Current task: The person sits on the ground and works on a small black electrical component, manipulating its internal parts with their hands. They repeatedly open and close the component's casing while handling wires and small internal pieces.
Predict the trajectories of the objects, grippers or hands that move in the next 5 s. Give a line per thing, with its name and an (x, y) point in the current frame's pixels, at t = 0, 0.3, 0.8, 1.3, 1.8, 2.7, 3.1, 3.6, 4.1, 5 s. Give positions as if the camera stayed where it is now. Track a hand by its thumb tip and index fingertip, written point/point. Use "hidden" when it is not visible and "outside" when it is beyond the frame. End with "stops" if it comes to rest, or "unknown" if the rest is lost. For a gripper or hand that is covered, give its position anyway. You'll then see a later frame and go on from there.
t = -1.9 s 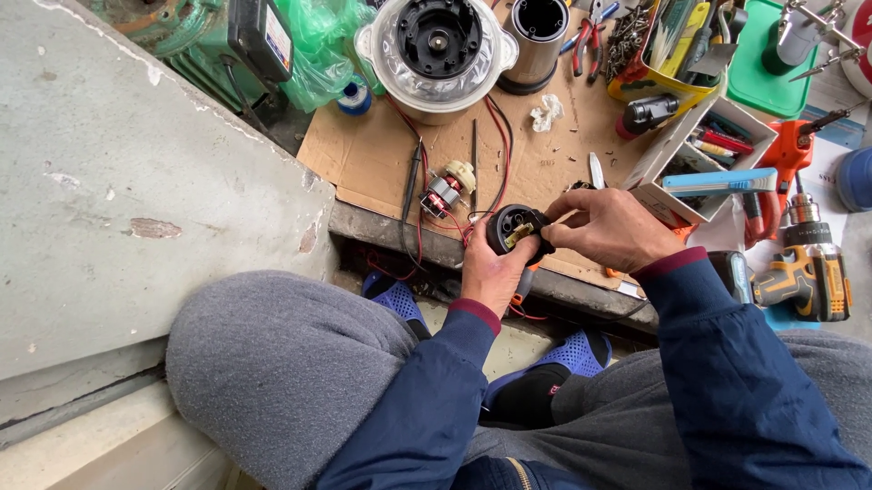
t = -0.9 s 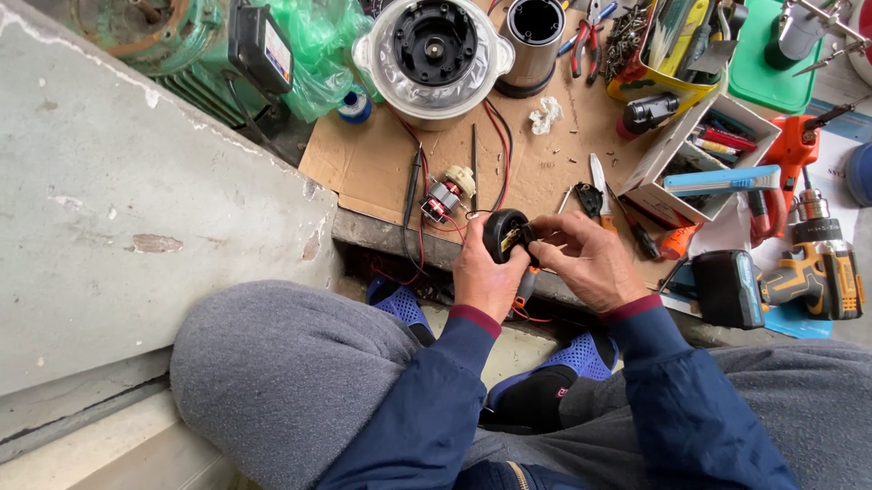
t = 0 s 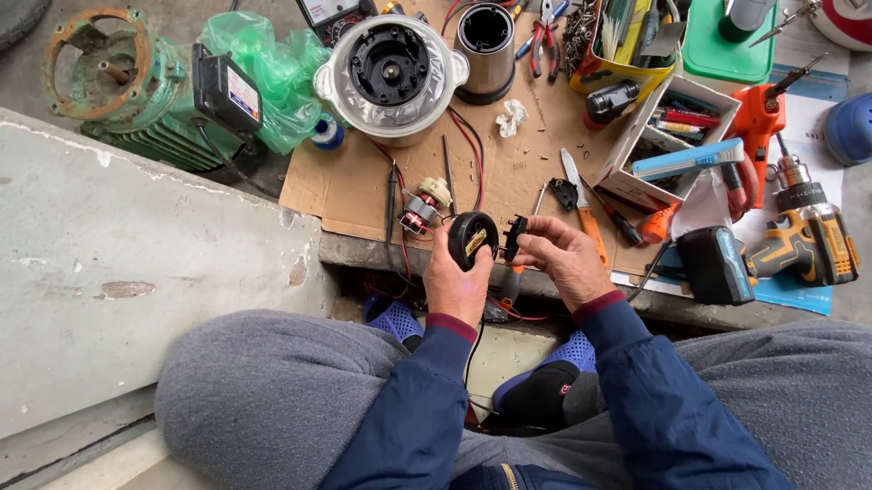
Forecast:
left hand: (484, 249)/(458, 226) (485, 249)/(461, 225) (480, 247)/(460, 223) (476, 244)/(460, 224) (475, 246)/(460, 224) (458, 224)/(457, 226) (457, 225)/(445, 217) (461, 232)/(449, 228) (478, 242)/(442, 215) (464, 232)/(449, 219)

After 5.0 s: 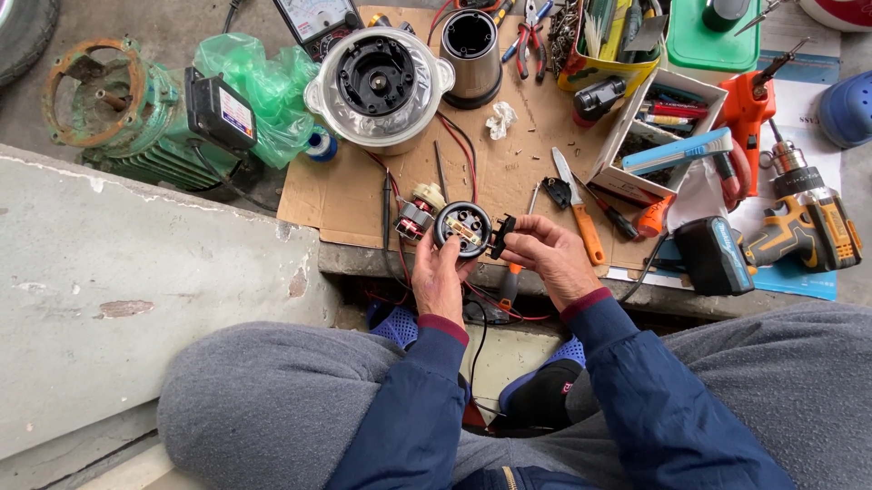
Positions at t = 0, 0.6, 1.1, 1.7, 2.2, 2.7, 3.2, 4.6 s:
round black plastic housing with brass contacts: (462, 230) (465, 228) (470, 226) (474, 225) (477, 228) stops
left hand: (457, 234)/(442, 223) (454, 231)/(450, 228) (472, 243)/(458, 231) (479, 248)/(461, 233) (482, 251)/(466, 235) (484, 252)/(468, 237) (486, 252)/(471, 235) (488, 254)/(474, 224)

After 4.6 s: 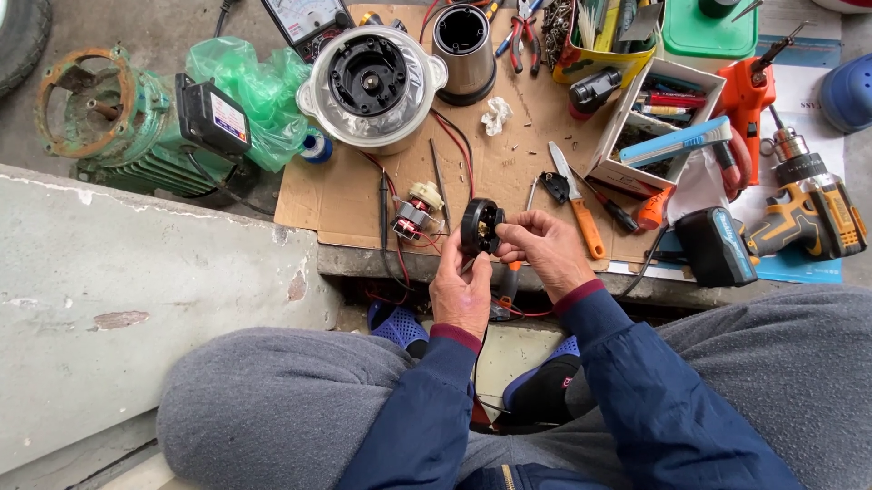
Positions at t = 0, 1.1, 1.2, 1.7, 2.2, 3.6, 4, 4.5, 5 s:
round black plastic housing with brass contacts: (478, 226) (478, 225) (477, 225) (477, 226) (474, 229) (472, 240) (460, 232) stops
small black plastic switch insert: (493, 229) (494, 227) (493, 228) (492, 226) (490, 231) (479, 236) (465, 229) stops
left hand: (485, 252)/(469, 222) (484, 252)/(468, 228) (485, 252)/(468, 227) (486, 256)/(467, 227) (484, 253)/(464, 230) (479, 222)/(465, 219) (442, 212)/(440, 214) (442, 214)/(439, 213) (455, 216)/(446, 216)
right hand: (496, 232)/(503, 227) (496, 225)/(506, 223) (494, 226)/(506, 223) (492, 224)/(503, 218) (482, 229)/(499, 213) (491, 238)/(500, 205) (479, 248)/(485, 210) (481, 245)/(486, 206) (476, 252)/(481, 201)

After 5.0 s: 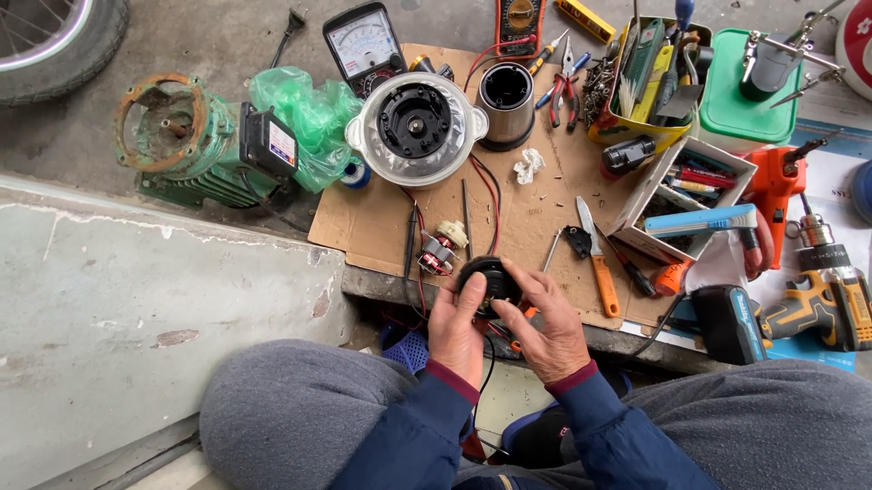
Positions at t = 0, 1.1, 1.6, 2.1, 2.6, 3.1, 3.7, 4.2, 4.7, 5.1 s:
round black plastic housing with brass contacts: (488, 287) (516, 288) (513, 297) (516, 295) (513, 293) (512, 295) (511, 296) stops
small black plastic switch insert: (493, 283) (521, 281) (518, 291) (521, 289) (518, 287) (515, 288) stops
left hand: (484, 270)/(476, 267) (506, 283)/(497, 260) (503, 296)/(490, 274) (509, 286)/(497, 273) (506, 286)/(492, 271) (509, 294)/(493, 277) (496, 286)/(488, 279) (498, 284)/(489, 278) (504, 287)/(486, 278) (509, 289)/(490, 277)
right hand: (500, 305)/(510, 258) (523, 292)/(529, 256) (517, 304)/(515, 269) (515, 299)/(515, 266) (520, 303)/(543, 248) (528, 289)/(534, 265) (541, 275)/(531, 264) (530, 286)/(531, 266) (523, 292)/(524, 264) (524, 294)/(529, 263)

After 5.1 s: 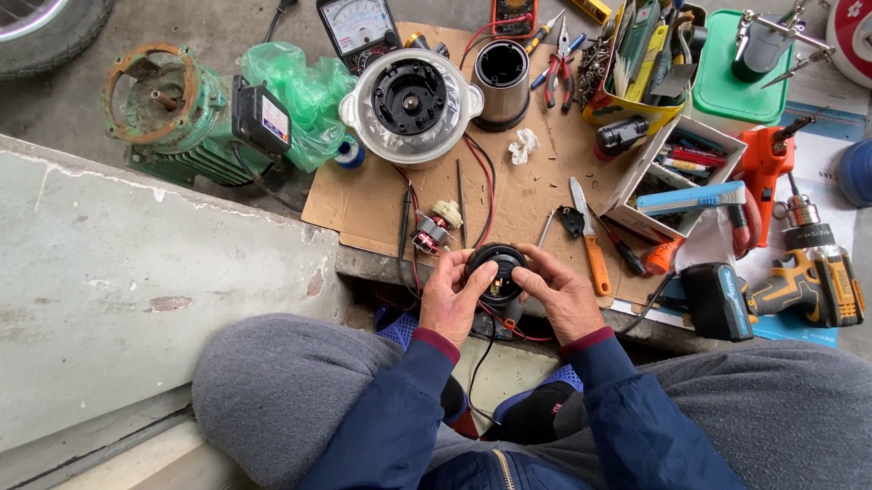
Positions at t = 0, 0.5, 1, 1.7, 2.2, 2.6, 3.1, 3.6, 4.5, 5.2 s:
round black plastic housing with brass contacts: (496, 272) (490, 276) (497, 260) (492, 257) (486, 261) (483, 259) (488, 258) (484, 256) (471, 251) (480, 275)
left hand: (500, 266)/(482, 255) (503, 266)/(483, 257) (498, 269)/(481, 239) (485, 239)/(497, 242) (480, 242)/(490, 255) (474, 239)/(489, 254) (477, 236)/(493, 249) (479, 234)/(484, 235) (447, 232)/(477, 242) (457, 235)/(481, 260)
right hand: (515, 271)/(520, 241) (499, 283)/(503, 252) (501, 260)/(512, 255) (491, 259)/(498, 259) (484, 261)/(495, 261) (486, 263)/(495, 264) (491, 261)/(498, 262) (490, 263)/(495, 260) (497, 263)/(499, 257) (505, 269)/(511, 261)

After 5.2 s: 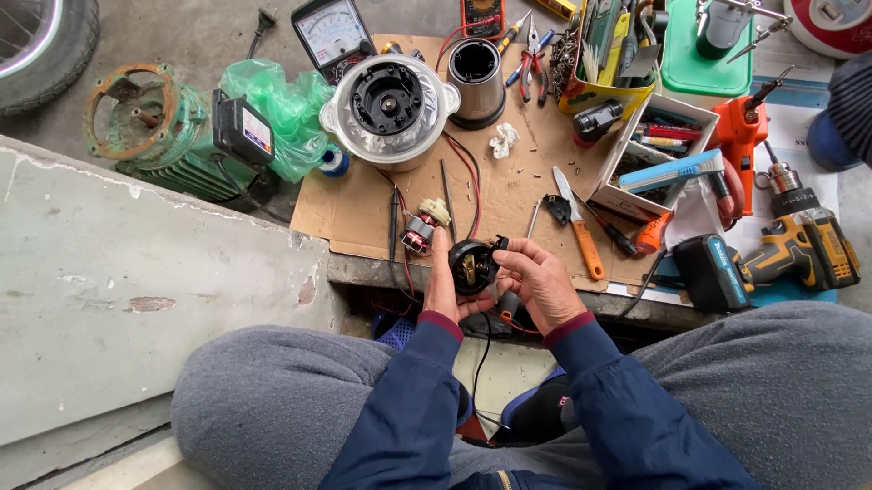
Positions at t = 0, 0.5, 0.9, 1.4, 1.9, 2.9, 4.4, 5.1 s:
round black plastic housing with brass contacts: (470, 265) (470, 261) (460, 258) (457, 256) (454, 256) (464, 260) (467, 265) (469, 266)
small black plastic switch insert: (499, 252) (501, 249) (484, 266) (481, 276) (487, 269) (482, 259) (479, 259) (485, 268)
left hand: (442, 225)/(471, 253) (447, 240)/(467, 244) (432, 228)/(455, 240) (423, 222)/(457, 230) (424, 226)/(460, 227) (446, 223)/(466, 240) (454, 232)/(476, 250) (443, 231)/(474, 246)
right hand: (494, 256)/(499, 249) (500, 252)/(503, 247) (484, 263)/(489, 259) (485, 275)/(488, 273) (488, 267)/(493, 263) (477, 262)/(489, 250) stops

